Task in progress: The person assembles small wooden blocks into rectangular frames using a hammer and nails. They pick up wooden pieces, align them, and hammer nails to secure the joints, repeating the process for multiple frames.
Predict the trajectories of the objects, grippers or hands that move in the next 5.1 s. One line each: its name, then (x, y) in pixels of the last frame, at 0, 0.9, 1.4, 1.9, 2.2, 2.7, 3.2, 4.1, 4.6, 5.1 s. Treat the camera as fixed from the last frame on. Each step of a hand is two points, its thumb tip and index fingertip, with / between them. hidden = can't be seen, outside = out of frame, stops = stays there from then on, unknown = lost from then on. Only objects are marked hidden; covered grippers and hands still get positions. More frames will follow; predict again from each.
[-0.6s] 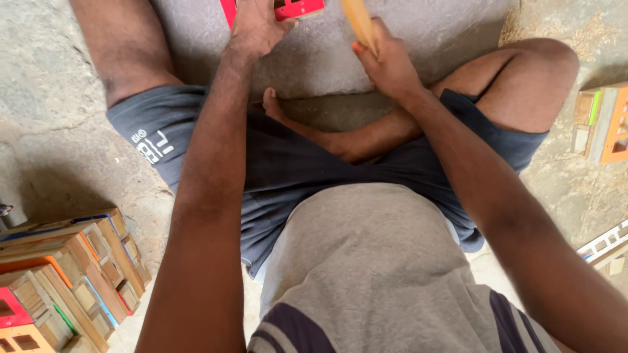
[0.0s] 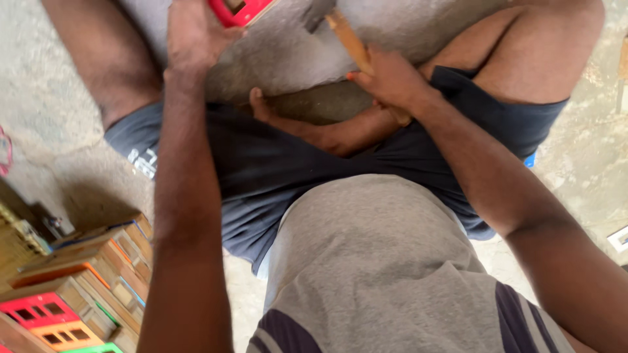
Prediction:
red-faced wooden frame with three openings: (243, 6) outside outside outside outside outside outside outside outside outside
hammer with wooden handle: (351, 47) (348, 50) (351, 50) (344, 51) (351, 56) (352, 47) (348, 49) (323, 26) outside (343, 79)
left hand: (245, 30)/(220, 2) (247, 33)/outside outside outside outside (171, 26)/(168, 10) (246, 10)/(242, 4) (252, 22)/outside unknown
right hand: (347, 74)/(364, 63) (344, 78)/(365, 64) (341, 75)/(356, 56) (334, 76)/(352, 59) (335, 76)/(355, 61) (339, 69)/(353, 54) (347, 77)/(353, 81) (330, 65)/(333, 40) (334, 30)/(344, 16) (308, 16)/outside

